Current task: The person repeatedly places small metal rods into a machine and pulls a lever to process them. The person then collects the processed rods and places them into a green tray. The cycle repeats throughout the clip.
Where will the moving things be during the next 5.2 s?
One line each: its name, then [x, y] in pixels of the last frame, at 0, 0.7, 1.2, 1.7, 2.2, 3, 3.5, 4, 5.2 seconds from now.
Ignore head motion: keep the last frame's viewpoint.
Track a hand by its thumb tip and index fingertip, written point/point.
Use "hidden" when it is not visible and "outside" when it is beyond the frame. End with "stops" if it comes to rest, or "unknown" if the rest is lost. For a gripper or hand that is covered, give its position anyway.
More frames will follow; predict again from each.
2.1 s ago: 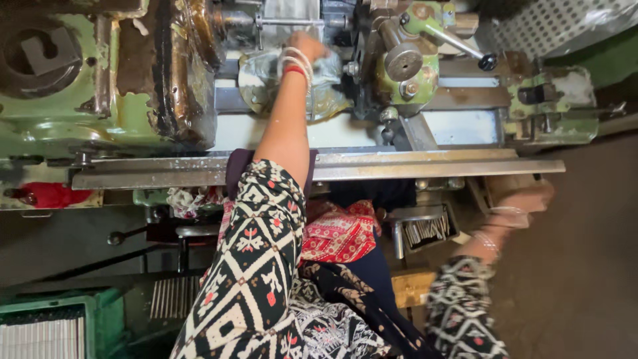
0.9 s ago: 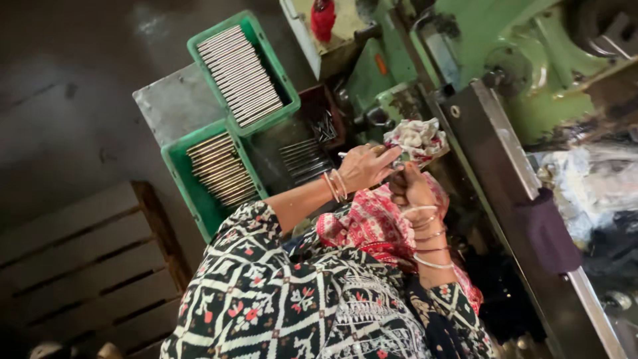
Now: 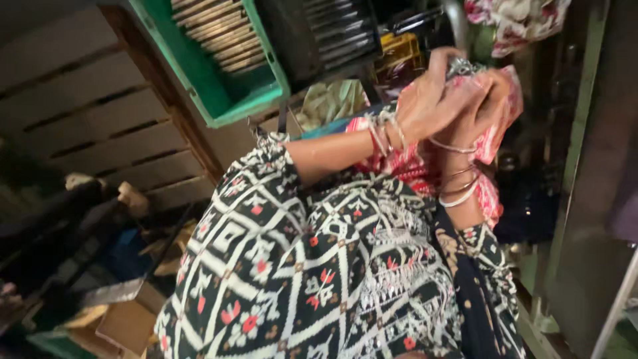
small steel rod: hidden hidden [239, 63] [317, 70] [444, 81] hidden hidden hidden outside
ring-shaped metal lathe dog: [460, 68] [515, 87] [509, 85] [496, 75] [478, 58] [435, 32] hidden hidden hidden
small metal key wrench: hidden [486, 125] [481, 124] [472, 120] hidden hidden [466, 73] [455, 64] outside
left hand: [475, 85]/[460, 51] [301, 17]/[302, 12] [264, 57]/[263, 51] outside [471, 73]/[488, 51] [457, 37]/[441, 24] unknown
right hand: [488, 81]/[478, 81] [513, 104]/[513, 103] [510, 105]/[509, 100] [491, 91]/[484, 107] [485, 82]/[473, 83] [442, 41]/[402, 37] [486, 61]/[485, 51] [463, 53]/[464, 48] outside

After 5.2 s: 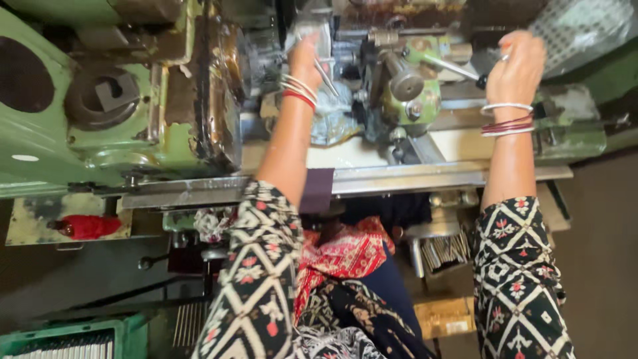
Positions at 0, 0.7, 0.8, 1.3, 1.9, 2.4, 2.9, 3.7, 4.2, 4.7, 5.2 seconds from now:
small steel rod: hidden [318, 63] [318, 63] [318, 63] [317, 64] [319, 61] [314, 82] [313, 81] hidden hidden hidden
small steel rod: [321, 72] [322, 70] [323, 69] [317, 68] [318, 68] [313, 68] [307, 68] [311, 65] [308, 63] [308, 63] hidden
ring-shaped metal lathe dog: hidden [294, 58] [295, 57] [295, 55] [294, 55] [290, 55] [285, 67] [281, 68] [279, 69] hidden hidden
ring-shaped metal lathe dog: hidden hidden hidden hidden hidden hidden hidden hidden hidden [258, 98] [203, 262]
left hand: [314, 19]/[315, 33] [298, 43]/[306, 48] [298, 43]/[306, 49] [297, 41]/[305, 46] [296, 42]/[303, 46] [293, 36]/[307, 43] [284, 49]/[297, 52] [276, 50]/[290, 48] [333, 67]/[323, 69] [279, 108]/[254, 89] [214, 259]/[196, 260]
right hand: [511, 55]/[504, 45] [481, 83]/[481, 76] [482, 86]/[481, 78] [486, 82]/[485, 76] [486, 81]/[486, 75] [481, 81]/[483, 82] [487, 73]/[487, 74] [479, 97]/[476, 81] [611, 189]/[623, 177] [472, 210]/[471, 197] [255, 234]/[258, 242]

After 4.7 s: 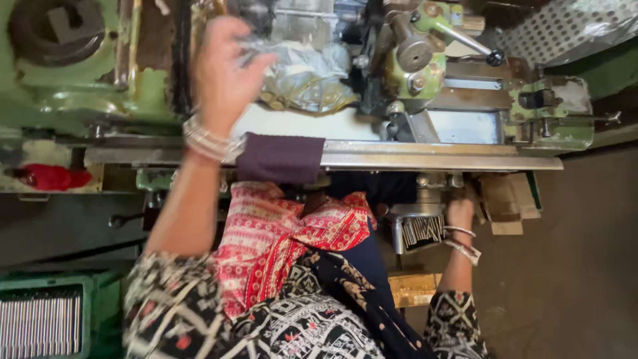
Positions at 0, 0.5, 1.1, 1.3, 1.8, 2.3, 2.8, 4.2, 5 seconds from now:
small steel rod: hidden hidden [182, 244] [192, 255] [213, 278] hidden hidden hidden hidden
small steel rod: hidden hidden hidden hidden hidden outside outside [196, 232] hidden
ring-shaped metal lathe dog: [245, 48] [177, 225] [220, 239] [198, 221] [248, 182] [255, 176] [261, 178] [234, 232] [171, 237]
left hand: [268, 63]/[240, 37] [188, 222]/[169, 221] [213, 239]/[202, 230] [207, 217]/[187, 213] [217, 253]/[199, 256] outside outside [244, 219]/[233, 231] [184, 214]/[174, 227]
right hand: [455, 193]/[455, 180] [234, 199]/[237, 208] [222, 232]/[226, 239] [219, 209]/[218, 214] [261, 180]/[260, 180] [263, 178]/[267, 181] [266, 177]/[270, 181] [243, 218]/[262, 240] [288, 107]/[293, 99]

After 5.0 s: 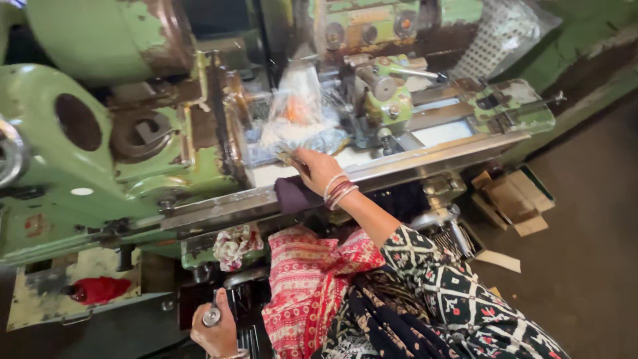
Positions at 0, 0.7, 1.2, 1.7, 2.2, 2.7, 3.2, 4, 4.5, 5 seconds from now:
small steel rod: hidden hidden [299, 91] [299, 91] [299, 91] [299, 91] [299, 91] [302, 97] [305, 100] [302, 106]
small steel rod: hidden hidden hidden hidden [317, 103] [313, 101] [309, 98] [310, 97] [303, 97] [297, 97]
ring-shaped metal lathe dog: [211, 317] [172, 332] [213, 311] [281, 203] [292, 84] [288, 90] [286, 90] [286, 88] [281, 94] [275, 99]
small metal key wrench: [296, 163] [308, 161] [298, 166] [391, 123] hidden hidden hidden hidden hidden hidden
left hand: [220, 291]/[213, 307] [180, 302]/[183, 317] [221, 286]/[221, 301] [307, 182]/[285, 197] [296, 74]/[301, 76] [287, 81]/[291, 88] [285, 81]/[287, 90] [287, 78]/[294, 85] [278, 85]/[289, 93] [269, 85]/[277, 85]
right hand: [294, 163]/[296, 157] [303, 164]/[310, 160] [295, 168]/[301, 164] [374, 125]/[378, 120] [437, 83]/[435, 76] [440, 91]/[437, 82] [444, 91]/[441, 82] [447, 86]/[443, 79] [442, 84]/[443, 82] [445, 80]/[442, 81]

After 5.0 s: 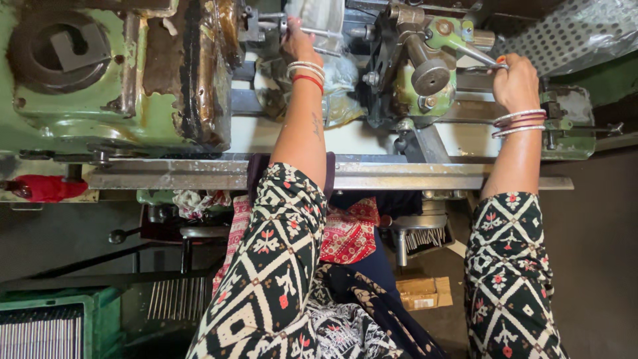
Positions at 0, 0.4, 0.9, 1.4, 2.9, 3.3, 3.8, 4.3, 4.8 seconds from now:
metal lever with black knob: [476, 53] [463, 63] [478, 54] stops
small steel rod: [316, 48] [315, 49] [316, 50] hidden hidden hidden [201, 291] hidden hidden
small steel rod: [313, 31] [322, 30] [324, 32] [333, 40] stops
ring-shaped metal lathe dog: hidden hidden hidden hidden [191, 237] [209, 233] [268, 184] [271, 183] [267, 186]
ring-shaped metal lathe dog: [283, 26] [280, 26] [278, 26] [249, 27] hidden hidden hidden hidden hidden
left hand: [281, 0]/[293, 2] [278, 1]/[291, 1] [279, 0]/[288, 3] [353, 43]/[340, 30] [202, 232]/[178, 234] [204, 235]/[193, 232] [205, 286]/[202, 275] outside outside/[200, 356]
right hand: [503, 64]/[498, 63] [480, 92]/[487, 82] [559, 109]/[563, 89] [454, 179]/[457, 177] [208, 218]/[204, 222] [228, 223]/[227, 219] [278, 191]/[278, 191] [280, 191]/[282, 193] [280, 191]/[286, 198]

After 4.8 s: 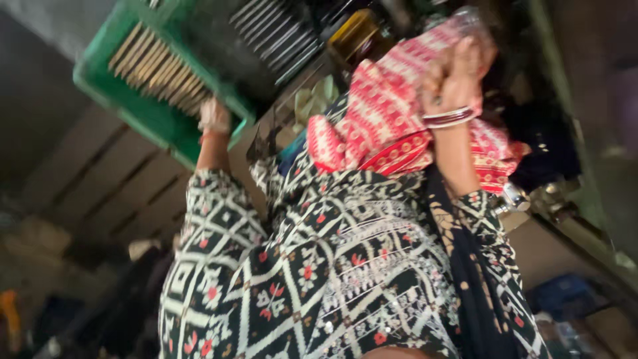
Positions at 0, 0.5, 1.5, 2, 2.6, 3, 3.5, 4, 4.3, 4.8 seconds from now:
small steel rod: hidden hidden [426, 41] [465, 64] [427, 34] outside outside outside outside outside
ring-shaped metal lathe dog: [467, 18] [471, 17] [483, 14] [507, 32] [425, 55] [481, 104] outside outside outside outside
small metal key wrench: hidden hidden hidden [505, 51] [481, 78] [467, 92] outside hidden hidden hidden
left hand: [225, 101]/[223, 92] [266, 20]/outside [474, 16]/outside [512, 38]/[528, 18] [464, 71]/[451, 63] [507, 104]/[488, 94] outside outside outside outside
right hand: [470, 41]/[462, 53] [404, 20]/[392, 20] [498, 38]/[494, 35] [511, 54]/[510, 49] [421, 45]/[396, 72] [465, 97]/[451, 101] outside outside outside outside

